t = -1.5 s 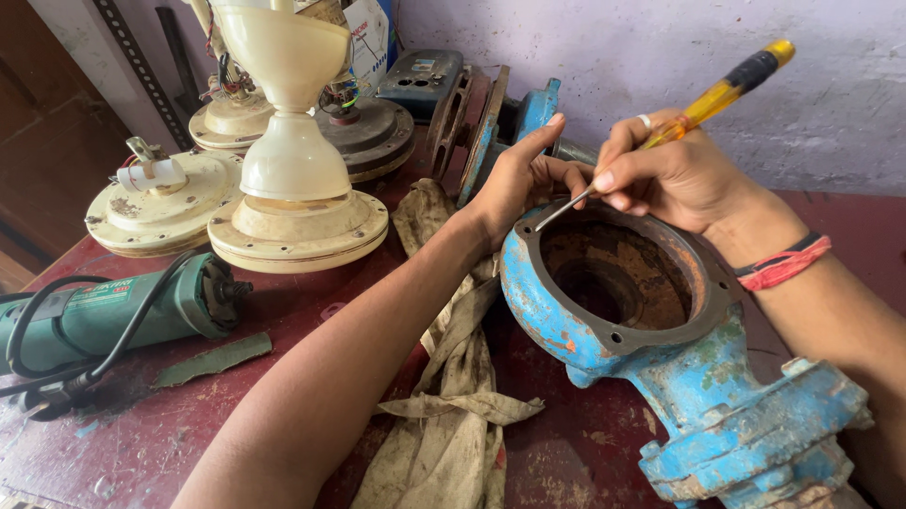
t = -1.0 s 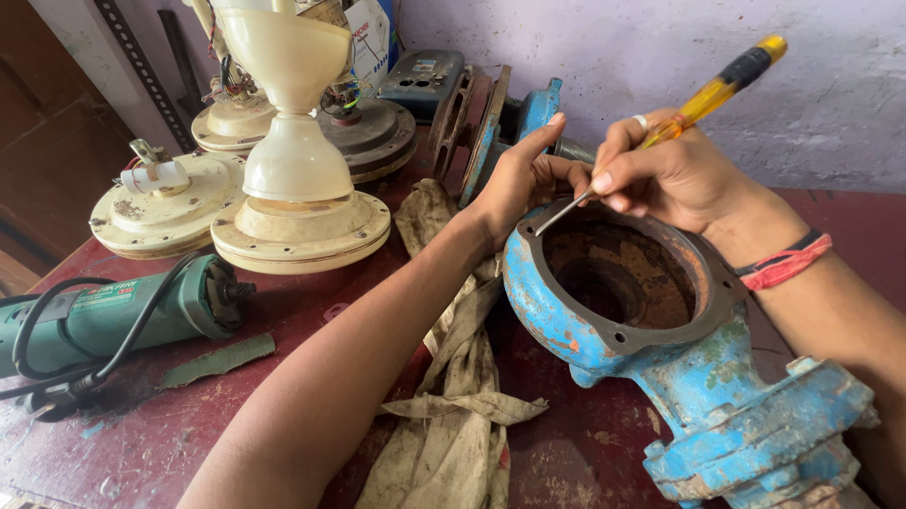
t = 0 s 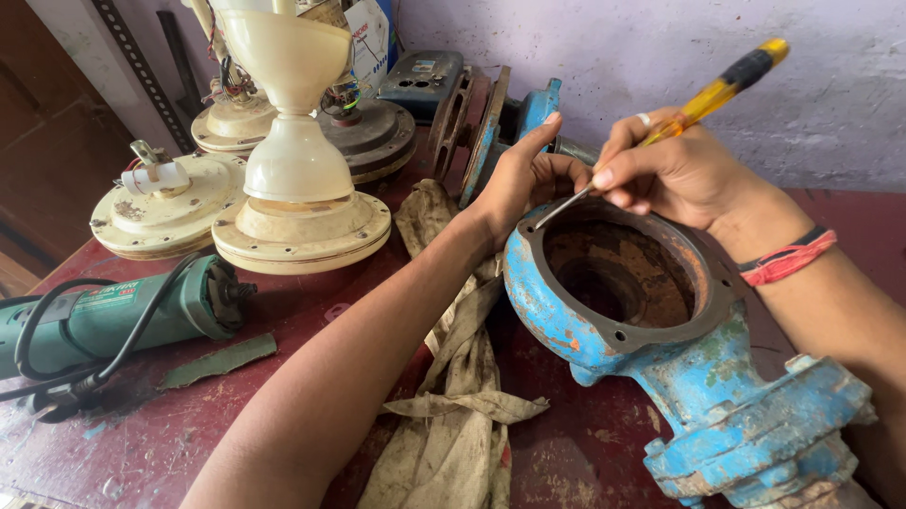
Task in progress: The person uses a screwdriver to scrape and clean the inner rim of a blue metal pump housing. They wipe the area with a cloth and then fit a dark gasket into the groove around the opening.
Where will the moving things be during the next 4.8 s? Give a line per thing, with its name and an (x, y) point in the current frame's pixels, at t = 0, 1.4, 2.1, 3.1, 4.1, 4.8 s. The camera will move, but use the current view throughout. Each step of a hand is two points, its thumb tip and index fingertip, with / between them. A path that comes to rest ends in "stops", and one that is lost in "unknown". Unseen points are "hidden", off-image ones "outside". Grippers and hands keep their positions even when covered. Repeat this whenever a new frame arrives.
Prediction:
left hand: (550, 112)/(579, 192) (550, 114)/(574, 196) (554, 112)/(575, 200) (566, 129)/(557, 202) (572, 136)/(560, 203) (574, 140)/(567, 206)

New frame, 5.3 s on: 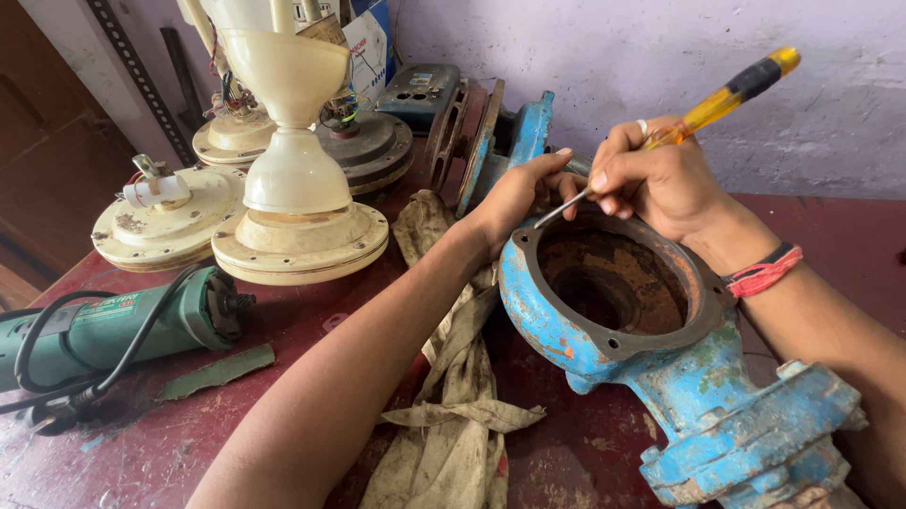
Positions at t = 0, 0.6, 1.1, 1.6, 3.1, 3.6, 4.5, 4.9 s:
yellow-handled screwdriver: (677, 133) (661, 135) (526, 77) (487, 113) (515, 113) (499, 106) (497, 84) (562, 119)
left hand: (566, 151)/(567, 215) (574, 199)/(575, 197) (545, 178)/(555, 189) (515, 195)/(516, 201) (528, 222)/(525, 213) (530, 210)/(524, 204) (531, 199)/(521, 191) (540, 236)/(530, 226)
right hand: (601, 175)/(613, 178) (592, 163)/(606, 164) (586, 165)/(592, 179) (583, 164)/(590, 181) stops

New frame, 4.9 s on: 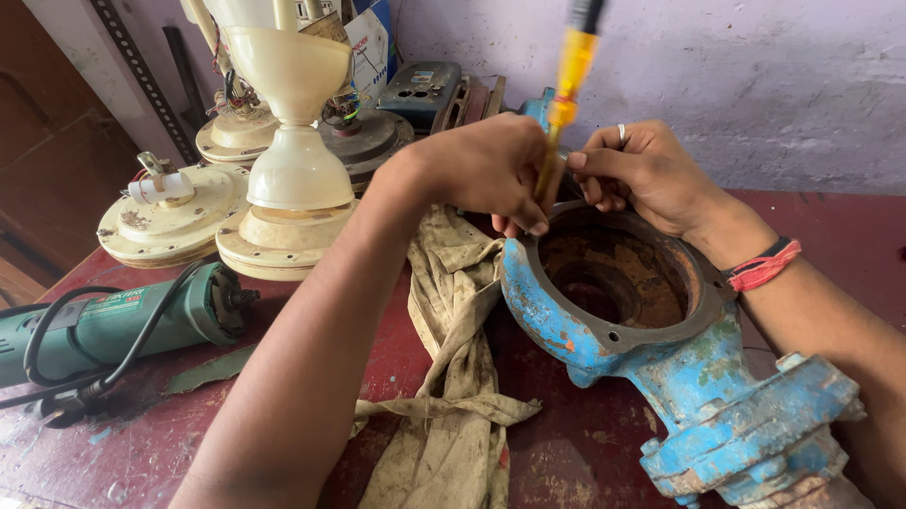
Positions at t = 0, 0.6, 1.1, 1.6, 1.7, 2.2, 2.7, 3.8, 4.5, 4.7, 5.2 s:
yellow-handled screwdriver: (562, 112) (502, 40) (624, 115) (602, 117) (614, 109) (619, 114) (619, 115) (671, 106) (741, 93) stops
dirty beige cloth: (456, 365) (456, 365) (456, 365) (456, 365) (456, 365) (456, 365) (456, 365) (469, 348) (481, 361) (474, 361) (483, 363)
left hand: (540, 228)/(531, 219) (512, 158)/(500, 148) (573, 220)/(566, 198) (580, 126)/(557, 121) (578, 118)/(558, 116) (579, 124)/(561, 122) (576, 117)/(558, 116) (490, 156)/(487, 165) (603, 199)/(598, 189) (570, 198)/(565, 188) (517, 220)/(510, 211)
right hand: (578, 157)/(588, 176) (577, 170)/(584, 181) (587, 162)/(579, 166) (576, 159)/(577, 174) (585, 146)/(581, 161) (585, 150)/(573, 162) (589, 152)/(578, 163) (651, 118)/(652, 140) (688, 97)/(691, 129) (678, 100)/(682, 126) (680, 101)/(682, 123)

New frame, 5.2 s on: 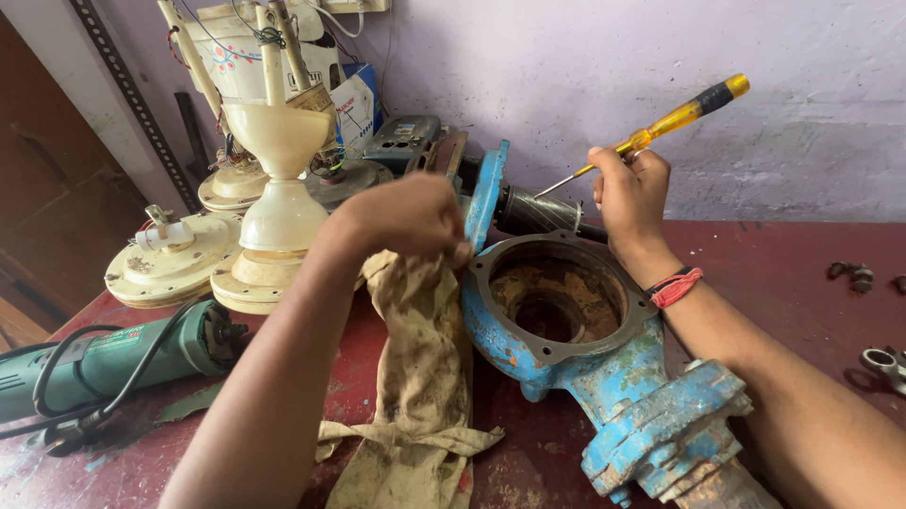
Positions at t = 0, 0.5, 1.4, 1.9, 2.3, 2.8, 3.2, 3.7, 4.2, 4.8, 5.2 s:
yellow-handled screwdriver: (640, 140) (630, 140) (628, 143) (625, 143) (623, 145) (595, 146) (617, 139) (638, 135) stops
left hand: (463, 254)/(459, 247) (480, 260)/(483, 245) (492, 261)/(507, 247) (513, 262)/(498, 233) (504, 237)/(499, 236) (521, 221)/(523, 211) (526, 203)/(517, 215) (512, 241)/(494, 234) (493, 268)/(454, 254) (501, 273)/(481, 260) (463, 224)/(467, 220)
right hand: (596, 149)/(601, 167) (587, 152)/(593, 172) (585, 155)/(589, 174) (585, 154)/(589, 173) (583, 159)/(589, 176) (561, 164)/(555, 176) (583, 151)/(580, 174) (602, 142)/(595, 163) (597, 145)/(592, 165) stops

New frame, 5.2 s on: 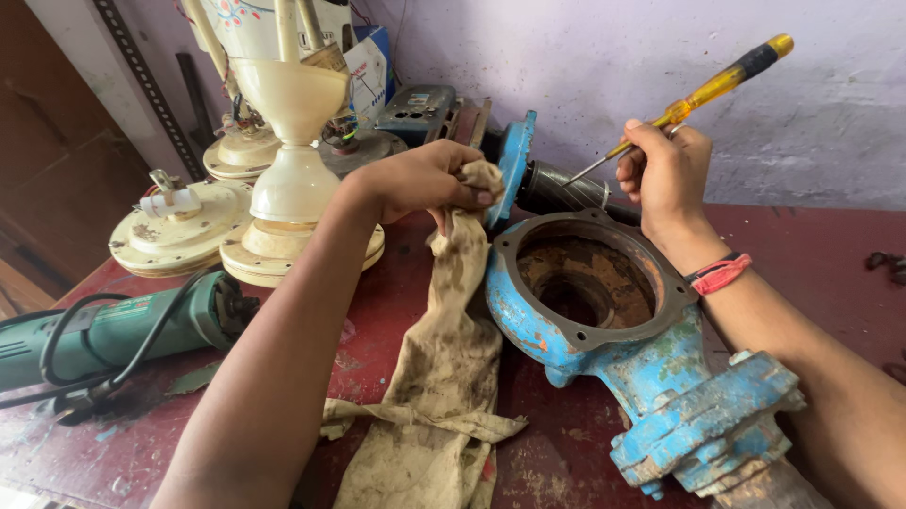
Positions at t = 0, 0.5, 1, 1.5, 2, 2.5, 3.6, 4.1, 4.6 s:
yellow-handled screwdriver: (677, 112) (671, 113) (673, 113) (667, 114) (671, 115) (664, 114) (597, 151) (612, 182) (610, 191)
dirty beige cloth: (446, 353) (444, 367) (445, 365) (436, 361) (444, 364) (442, 363) (446, 374) stops
left hand: (486, 201)/(489, 198) (530, 256)/(486, 247) (526, 237)/(498, 227) (518, 220)/(516, 197) (487, 233)/(489, 231) (515, 243)/(506, 211) (499, 284)/(526, 227) (505, 223)/(534, 220) (493, 244)/(529, 231)
right hand: (633, 122)/(627, 146) (631, 123)/(626, 144) (630, 125)/(624, 145) (629, 123)/(622, 145) (629, 124)/(625, 147) (624, 132)/(620, 148) (548, 198)/(542, 205) (554, 225)/(549, 223) (561, 233)/(555, 227)

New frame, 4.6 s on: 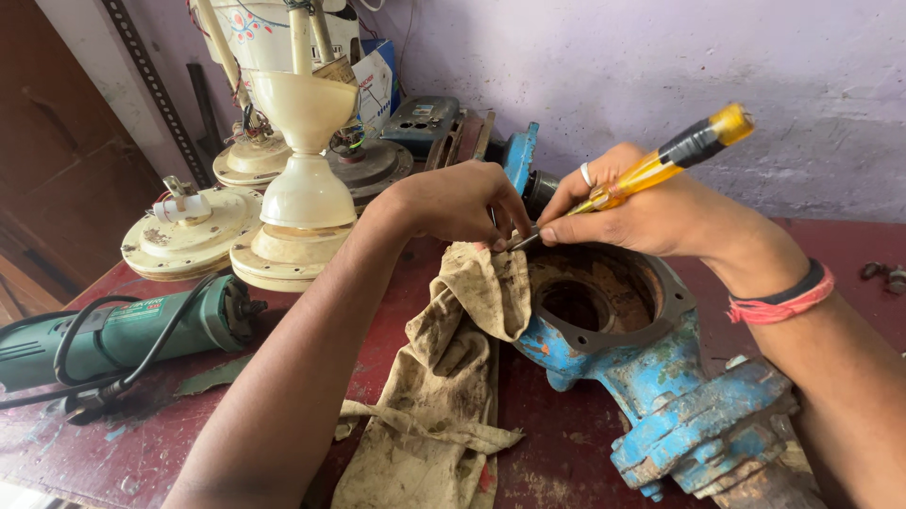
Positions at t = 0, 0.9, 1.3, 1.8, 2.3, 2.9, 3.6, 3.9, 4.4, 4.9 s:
yellow-handled screwdriver: (609, 197) hidden hidden hidden hidden hidden (699, 202) (689, 253) (780, 295) (780, 295)
left hand: (496, 247)/(531, 235) (494, 204)/(499, 191) (507, 246)/(485, 253) (538, 200)/(530, 194) (562, 227)/(565, 220) (520, 220)/(520, 215) (474, 197)/(479, 155) (500, 191)/(510, 160) (515, 154)/(506, 137) (459, 70)/(464, 35)
right hand: (561, 236)/(555, 231) (591, 153)/(596, 145) (585, 165)/(589, 154) (589, 157)/(591, 148) (595, 153)/(600, 146) (606, 148)/(611, 140) (689, 218)/(690, 224) (692, 269)/(683, 270) (626, 202)/(621, 201) (555, 202)/(560, 215)

